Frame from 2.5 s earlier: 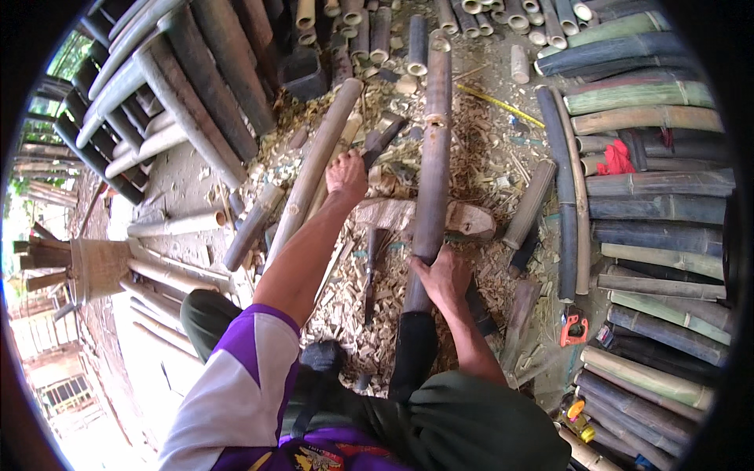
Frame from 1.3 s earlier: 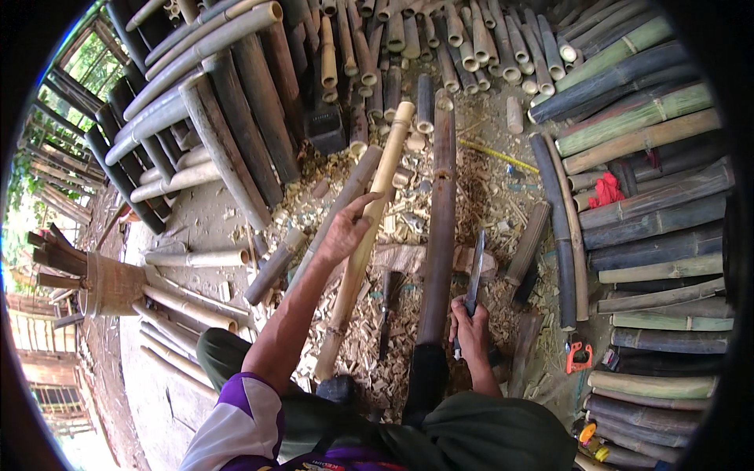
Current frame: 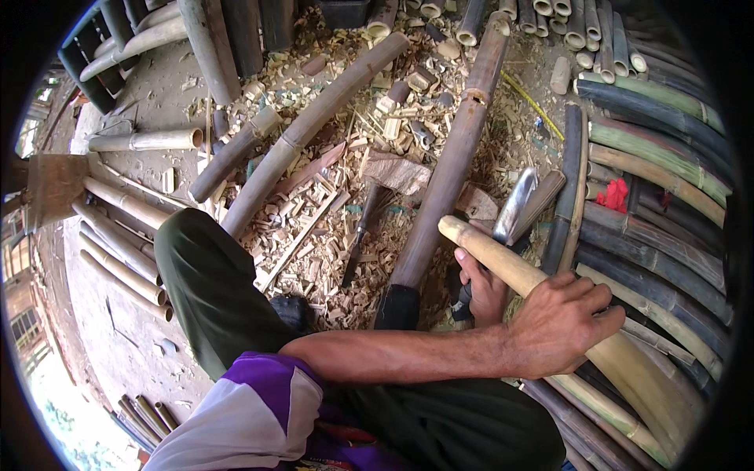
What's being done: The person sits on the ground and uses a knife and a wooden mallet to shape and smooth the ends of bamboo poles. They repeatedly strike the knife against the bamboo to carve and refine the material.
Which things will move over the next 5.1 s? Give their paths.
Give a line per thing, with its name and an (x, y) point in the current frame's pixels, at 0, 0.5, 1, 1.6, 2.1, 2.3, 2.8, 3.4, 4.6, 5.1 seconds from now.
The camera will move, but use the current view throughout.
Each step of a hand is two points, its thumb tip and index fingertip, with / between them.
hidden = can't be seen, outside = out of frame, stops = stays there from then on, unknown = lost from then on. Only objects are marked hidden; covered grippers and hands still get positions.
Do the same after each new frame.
pale yellow bamboo pole: (565, 309) (554, 259) (502, 66) (355, 167) stops
long straight knife with black handle: (492, 245) (492, 244) (491, 243) (444, 200) (378, 15) (354, 6) (354, 32) (417, 121) (403, 166) (401, 165)
thick wooden mallet: (494, 309) (494, 309) (494, 309) (494, 309) (494, 309) (494, 309) (494, 309) (495, 302) (524, 242) (542, 155)
left hand: (578, 342)/(605, 316) (566, 291)/(587, 266) (490, 123)/(482, 104) (421, 225)/(419, 193) outside/(386, 3) outside (362, 13)/(370, 21) (401, 138)/(391, 141) (395, 171)/(363, 152) (396, 176)/(355, 148)
right hand: (459, 251)/(472, 226) (455, 215)/(452, 198) (494, 263)/(497, 261) (444, 211)/(444, 198) (411, 248)/(422, 230) (407, 252)/(437, 240) (393, 250)/(425, 237) (478, 301)/(508, 304) (501, 294)/(518, 240) (541, 204)/(559, 168)

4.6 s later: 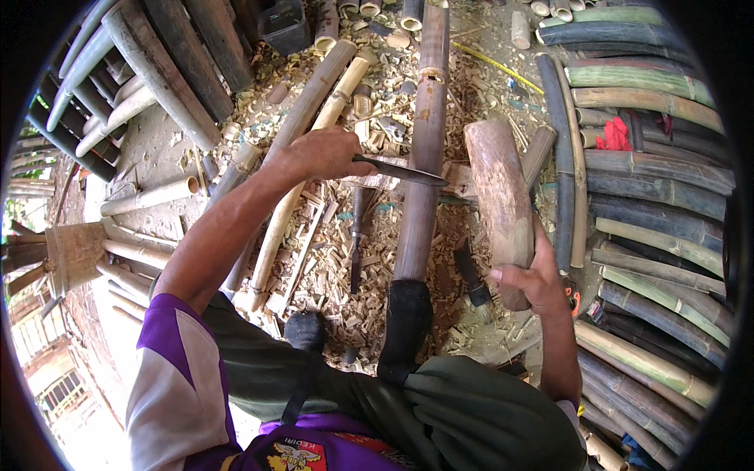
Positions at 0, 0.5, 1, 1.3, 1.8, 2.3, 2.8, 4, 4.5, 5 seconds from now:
long straight knife with black handle: (379, 167) (377, 166) (376, 167) (383, 167) (376, 171) (380, 209) (373, 218) (374, 213) (370, 207) (365, 200)
thick wooden mallet: (502, 206) (488, 107) (494, 76) (454, 153) (499, 142) (522, 228) (510, 215) (413, 308) (430, 234) (394, 319)
left hand: (372, 174)/(339, 164) (373, 178)/(331, 163) (365, 179)/(330, 163) (376, 179)/(343, 166) (364, 180)/(334, 175) (353, 211)/(351, 196) (350, 219)/(342, 212) (339, 206)/(337, 207) (334, 210)/(336, 212) (354, 207)/(353, 198)
right hand: (499, 270)/(510, 208) (520, 162)/(527, 118) (522, 149)/(527, 102) (486, 170)/(512, 139) (480, 202)/(504, 160) (504, 263)/(502, 254) (497, 256)/(503, 239) (460, 254)/(454, 248) (477, 220)/(468, 214) (451, 292)/(436, 272)

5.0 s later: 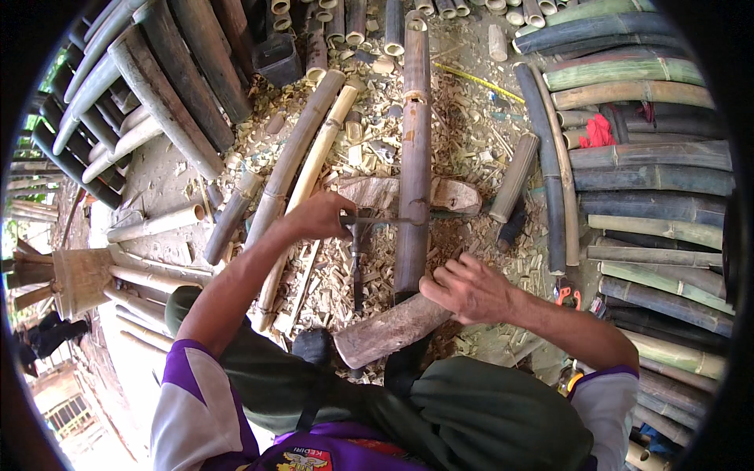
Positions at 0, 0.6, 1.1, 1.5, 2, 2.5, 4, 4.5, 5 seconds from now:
long straight knife with black handle: (366, 219) (385, 196) (384, 197) (366, 212) (379, 224) (370, 217) (358, 138) stops
thick wooden mallet: (398, 326) (488, 184) (463, 116) (456, 152) (420, 262) (427, 232) (447, 310) stops
curved carving knife with wrapped handle: (470, 286) (470, 286) (470, 286) (470, 286) (470, 286) (470, 286) (458, 247) (462, 203) (459, 200)
left hand: (357, 226)/(355, 217) (375, 202)/(346, 200) (376, 205)/(346, 197) (367, 222)/(346, 215) (349, 224)/(346, 223) (358, 217)/(354, 218) (476, 297)/(523, 261) (479, 248)/(506, 209) (486, 235)/(480, 178)
right hand: (452, 301)/(436, 282) (488, 241)/(497, 205) (457, 186)/(473, 154) (469, 205)/(468, 183) (464, 250)/(460, 221) (473, 234)/(466, 209) (467, 272)/(461, 257) (468, 231)/(469, 215) (471, 225)/(468, 213)

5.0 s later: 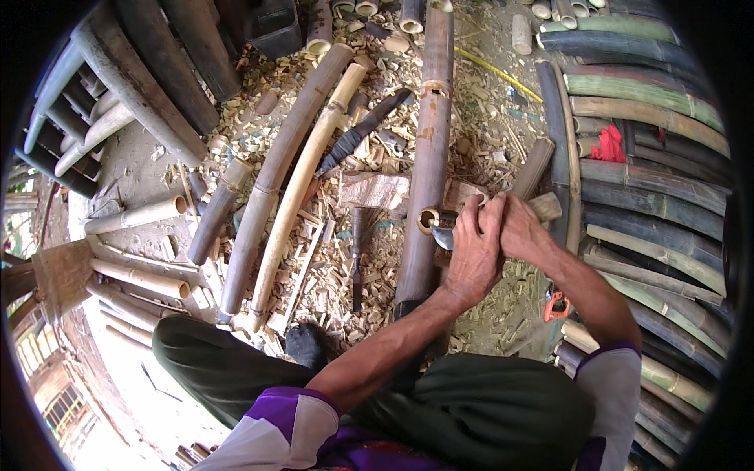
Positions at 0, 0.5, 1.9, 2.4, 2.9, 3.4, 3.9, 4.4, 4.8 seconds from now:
pale yellow bamboo pole: (297, 188) (297, 188) (297, 188) (297, 188) (317, 146) (364, 136) outside (677, 292) (662, 290)
curved carving knife with wrapped handle: (483, 226) (431, 277) (394, 243) (415, 264) (485, 268) hidden hidden hidden hidden
left hand: (495, 248)/(501, 193) (450, 284)/(484, 249) (356, 258)/(342, 242) (383, 263)/(372, 249) (307, 207)/(291, 192) (363, 89)/(377, 69) outside (628, 289)/(645, 249) (625, 282)/(627, 257)
right hand: (480, 233)/(477, 220) (438, 255)/(424, 252) (407, 223)/(392, 228) (414, 231)/(400, 235) (469, 270)/(486, 254) (452, 276)/(471, 259) (449, 263)/(469, 230) (427, 239)/(441, 221) (422, 232)/(435, 214)

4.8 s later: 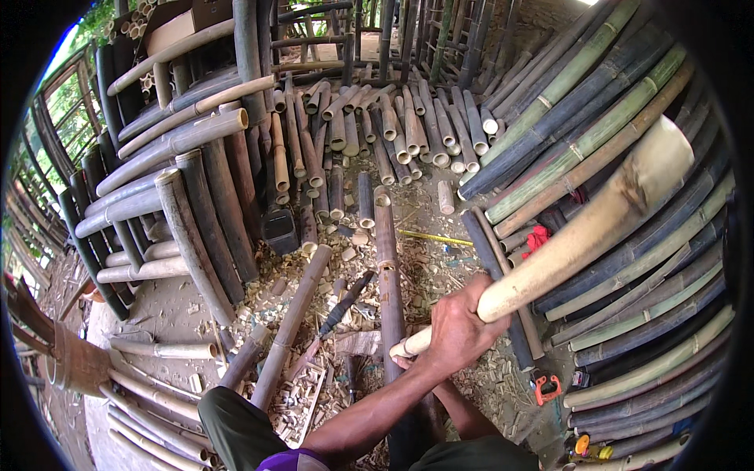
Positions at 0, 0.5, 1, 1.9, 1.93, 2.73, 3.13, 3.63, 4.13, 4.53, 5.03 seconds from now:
pale yellow bamboo pole: (509, 294) (508, 296) (503, 299) (441, 258) (420, 233) (298, 346) stops
curved carving knife with wrapped handle: hidden hidden hidden (448, 395) (448, 393) (376, 374) (377, 390) (376, 372) (389, 402) (387, 350) (383, 350)
left hand: (505, 313)/(493, 299) (503, 310)/(492, 303) (502, 310)/(494, 299) (456, 255)/(439, 237) (433, 247)/(416, 234) (352, 396)/(349, 389) (371, 418)/(364, 407) (355, 396)/(353, 385) (400, 430)/(380, 423) (360, 360)/(356, 357) (359, 370)/(353, 366)
right hand: (395, 364)/(403, 351) (394, 364)/(401, 348) (392, 361)/(398, 343) (452, 403)/(455, 377) (452, 403)/(456, 379) (394, 370)/(382, 375) (392, 372)/(385, 382) (396, 369)/(385, 375) (393, 379)/(391, 390) (395, 357)/(386, 356) (393, 356)/(383, 357)

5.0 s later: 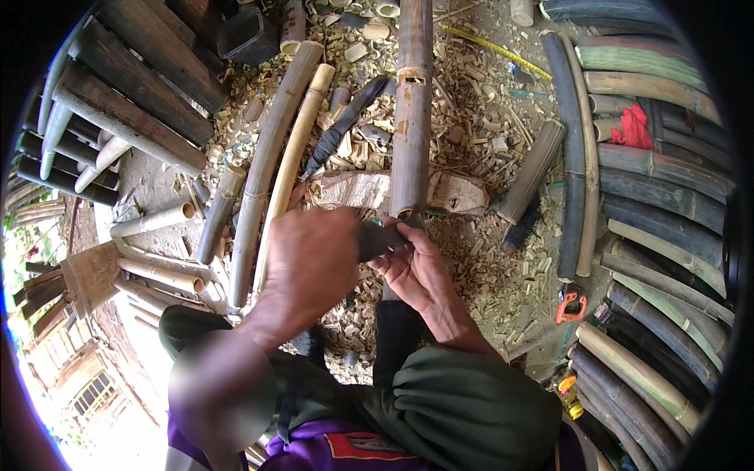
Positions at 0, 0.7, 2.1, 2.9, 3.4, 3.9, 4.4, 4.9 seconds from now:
pale yellow bamboo pole: (282, 183) (282, 183) (290, 198) (409, 153) (391, 137) (447, 227) (544, 320) (571, 215)
curved carving knife with wrapped handle: (377, 239) (404, 290) (467, 269) (463, 298) stops
left hand: (341, 256)/(334, 247) (406, 322)/(390, 313) (293, 218)/(276, 198) (421, 169)/(419, 123) (388, 150)/(379, 108) (428, 230)/(438, 218) (527, 325)/(543, 309) (570, 244)/(555, 204)
right hand: (403, 224)/(387, 225) (408, 251)/(405, 262) (469, 276)/(482, 258) (374, 295)/(382, 265) (383, 293)/(398, 272) (637, 338)/(637, 302) (470, 281)/(477, 256) (453, 287)/(455, 257)

